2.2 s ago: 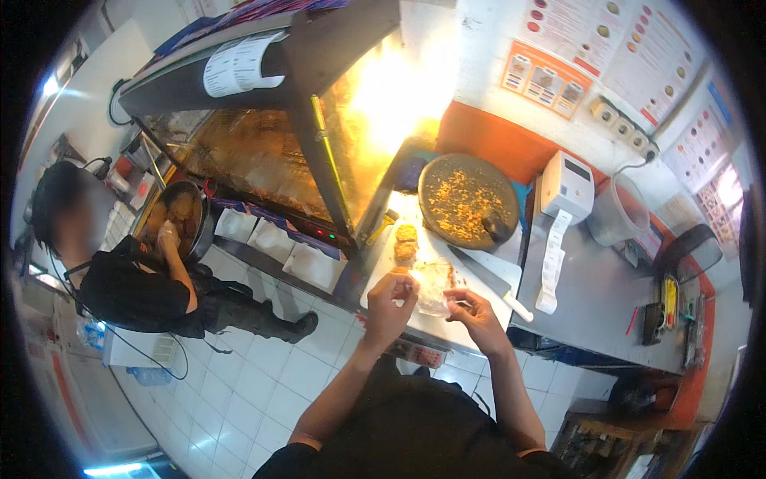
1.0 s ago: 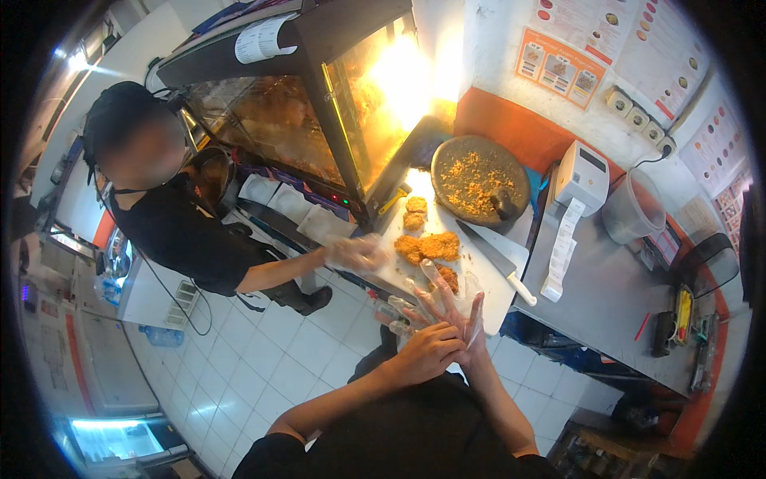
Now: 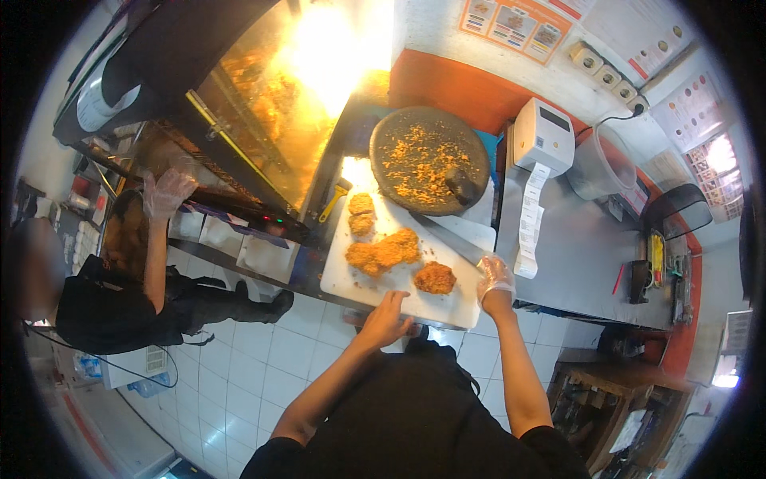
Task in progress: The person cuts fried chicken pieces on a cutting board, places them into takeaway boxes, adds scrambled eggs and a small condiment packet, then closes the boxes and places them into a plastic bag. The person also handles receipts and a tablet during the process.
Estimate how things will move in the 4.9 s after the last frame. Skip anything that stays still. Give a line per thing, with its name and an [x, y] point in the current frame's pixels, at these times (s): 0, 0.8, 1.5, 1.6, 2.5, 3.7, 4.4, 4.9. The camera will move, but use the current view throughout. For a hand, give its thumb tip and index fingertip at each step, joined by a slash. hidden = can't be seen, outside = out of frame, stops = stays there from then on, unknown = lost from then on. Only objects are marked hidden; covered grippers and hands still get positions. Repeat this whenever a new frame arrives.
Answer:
white-handled kitchen knife: [461, 245] [448, 275] [443, 271] [445, 270] [438, 278] [459, 267] [465, 237] [462, 237]
dark reddish fried chicken piece: [434, 279] [434, 279] [434, 279] [434, 279] [434, 279] [434, 279] [434, 279] [452, 275]
left hand: [411, 319]/[406, 294] [437, 253]/[426, 254] [430, 243]/[421, 245] [433, 243]/[422, 244] [423, 250]/[412, 249] [445, 243]/[436, 248] [414, 295]/[412, 290] [365, 337]/[363, 332]
right hand: [477, 281]/[483, 257] [468, 312]/[472, 312] [457, 306]/[462, 300] [462, 313]/[460, 302] [452, 312]/[459, 313] [471, 304]/[477, 302] [485, 262]/[484, 247] [465, 270]/[462, 256]

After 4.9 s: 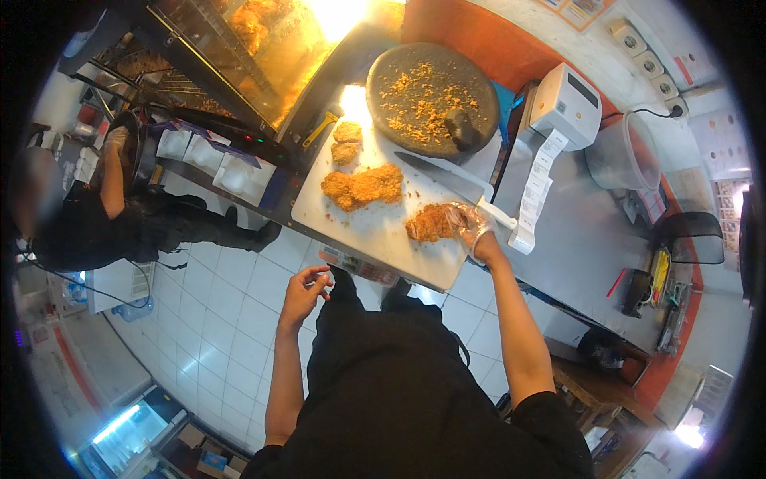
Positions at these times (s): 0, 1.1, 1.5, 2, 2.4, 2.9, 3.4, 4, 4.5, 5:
white-handled kitchen knife: [461, 189] [461, 189] [461, 189] [461, 189] [461, 189] [450, 205] [419, 218] [410, 214] [404, 223] [430, 212]
dark reddish fried chicken piece: [432, 223] [333, 203] [258, 176] stops
golden fried chicken piece: [379, 183] [379, 183] [379, 183] [375, 187] [415, 213] stops
left hand: [328, 275]/[329, 269] [259, 269]/[262, 262] [236, 281]/[239, 274] [247, 257]/[250, 250] [316, 265]/[317, 252] [389, 232]/[383, 210] [408, 184]/[399, 191] [402, 187]/[394, 189] [395, 189]/[387, 195] [418, 178]/[410, 184]
right hand: [453, 224]/[453, 209] [320, 221]/[324, 185] [270, 200]/[257, 175] [392, 200]/[393, 170] [457, 224]/[459, 191] [471, 252]/[477, 246] [432, 261]/[438, 261] [422, 257]/[433, 263] [413, 263]/[421, 269] [441, 252]/[451, 256]

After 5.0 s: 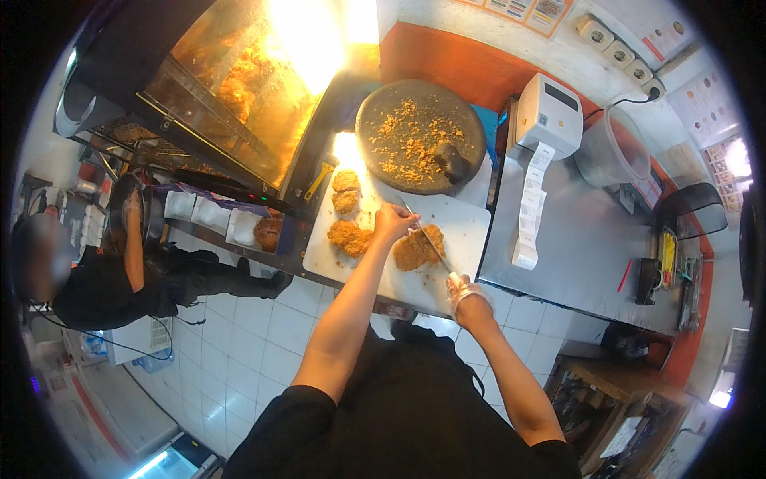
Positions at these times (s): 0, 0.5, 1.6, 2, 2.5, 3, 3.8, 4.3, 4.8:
white-handled kitchen knife: [433, 245] [436, 241] [463, 216] [463, 216] [463, 216] [463, 216] [463, 216] [465, 211] [438, 254]
golden fried chicken piece: [419, 248] [419, 248] [411, 246] [424, 241] [306, 252] [220, 213] stops
golden fried chicken piece: [349, 238] [349, 238] [349, 238] [349, 238] [349, 238] [349, 238] [374, 238] [410, 248] [410, 248]
left hand: [418, 215]/[411, 221] [415, 207]/[409, 213] [336, 321]/[336, 308] [308, 313]/[305, 299] [283, 316]/[280, 303] [260, 372]/[255, 364] [271, 331]/[268, 320] [372, 272]/[367, 249] [384, 247]/[379, 242]
right hand: [449, 282]/[459, 283] [448, 272]/[460, 273] [403, 267]/[424, 223] [415, 254]/[426, 221] [306, 254]/[314, 227] [232, 220]/[226, 199] [371, 248]/[370, 219] [493, 240]/[493, 223] [452, 285]/[461, 287]

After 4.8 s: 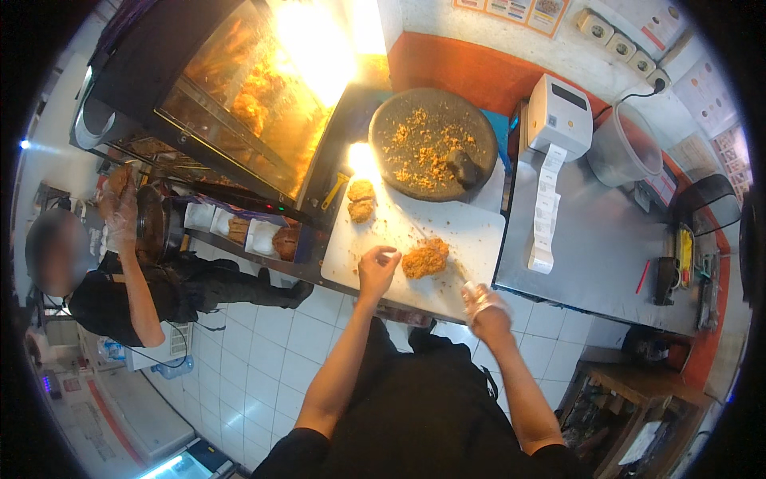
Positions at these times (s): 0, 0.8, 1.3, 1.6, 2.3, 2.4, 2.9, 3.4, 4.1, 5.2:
white-handled kitchen knife: [452, 261] [422, 252] [419, 259] [416, 271] [436, 257] [440, 253] [441, 249] [464, 231] [457, 227] [457, 227]
golden fried chicken piece: [425, 257] [425, 257] [425, 257] [425, 257] [425, 257] [425, 257] [425, 257] [425, 257] [431, 257] [434, 241]
left hand: [399, 255]/[394, 251] [410, 221]/[401, 226] [409, 227]/[400, 231] [405, 236]/[396, 238] [421, 223]/[412, 227] [424, 219]/[415, 225] [426, 216]/[416, 219] [355, 275]/[360, 275] [324, 310]/[327, 306] [303, 316]/[304, 311]
right hand: [466, 291]/[476, 293] [437, 287]/[447, 290] [429, 295]/[439, 297] [423, 304]/[435, 307] [450, 289]/[461, 290] [453, 284]/[464, 286] [453, 278]/[465, 280] [475, 259]/[489, 244] [459, 245]/[457, 236] [429, 248]/[439, 228]

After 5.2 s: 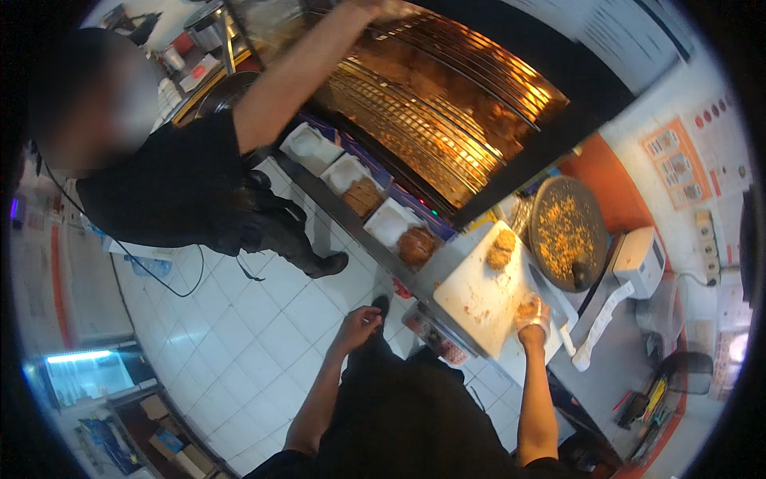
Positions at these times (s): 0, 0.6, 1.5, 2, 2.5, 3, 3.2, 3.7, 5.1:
golden fried chicken piece: [528, 311] [528, 317] [348, 181] [324, 153] [324, 153] [324, 153] [324, 153] hidden hidden
left hand: [380, 318]/[379, 311] [326, 294]/[329, 286] [307, 321]/[306, 314] [321, 333]/[319, 318] [495, 325]/[509, 299] [481, 275]/[489, 245] [416, 239]/[418, 218] [398, 133]/[390, 91] [336, 165]/[336, 155]
right hand: [519, 313]/[533, 301] [512, 312]/[514, 309] [340, 189]/[346, 170] [360, 237]/[362, 229] [528, 296]/[530, 285] [489, 310]/[514, 299] [518, 270]/[521, 266] [651, 136]/[679, 133] [434, 270]/[435, 272]

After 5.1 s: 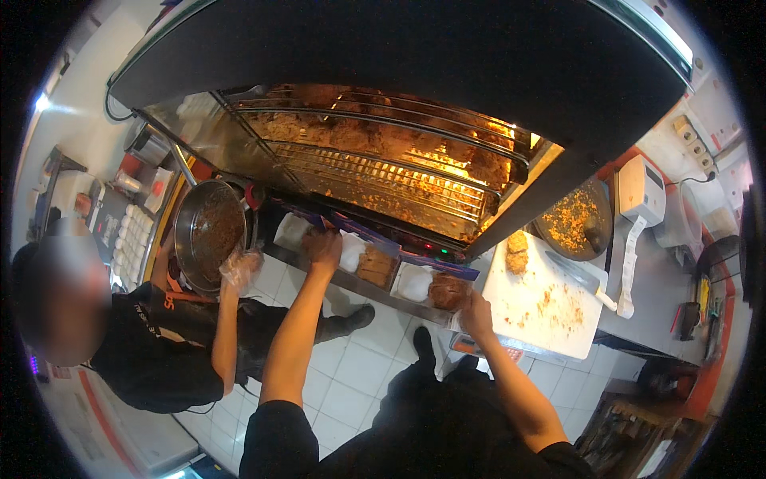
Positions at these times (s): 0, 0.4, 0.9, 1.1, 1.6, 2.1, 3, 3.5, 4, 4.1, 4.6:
dark reddish fried chicken piece: [448, 291] [511, 339] [620, 399] [641, 406] [664, 348] [682, 311] stops
golden fried chicken piece: [376, 266] [422, 303] [607, 354] [644, 339] [669, 299] [689, 290] stops
purple takeaway box with rice: [431, 287] [496, 333] [621, 391] [644, 396] [663, 339] [672, 306] [676, 308] [668, 309] [663, 306] stops
purple takeaway box with rice: [364, 260] [410, 293] [601, 342] [639, 329] [666, 292] [685, 284] stops
purple takeaway box with rice: [299, 235] [319, 256] [562, 288] [626, 294] [656, 270] [668, 265] stops
white paper order receipts: hidden [516, 361] [603, 420] [622, 426] [651, 370] [661, 343] [674, 337] [659, 348] [664, 335] stops
left hand: [329, 235]/[325, 225] [365, 262]/[360, 258] [588, 312]/[583, 309] [635, 300]/[630, 299] [666, 272]/[663, 271] [679, 286]/[674, 282] [676, 331]/[667, 332] [668, 325]/[667, 321] [669, 320]/[669, 318] [669, 322]/[669, 319] [658, 344]/[662, 339]
right hand: [462, 296]/[463, 297] [528, 334]/[520, 333] [616, 405]/[611, 401] [635, 414]/[631, 412] [658, 359]/[653, 358] [664, 328]/[663, 326] [677, 338]/[676, 334] [659, 352]/[660, 343] [665, 336]/[666, 328] [666, 337]/[667, 329] [670, 324]/[670, 318]

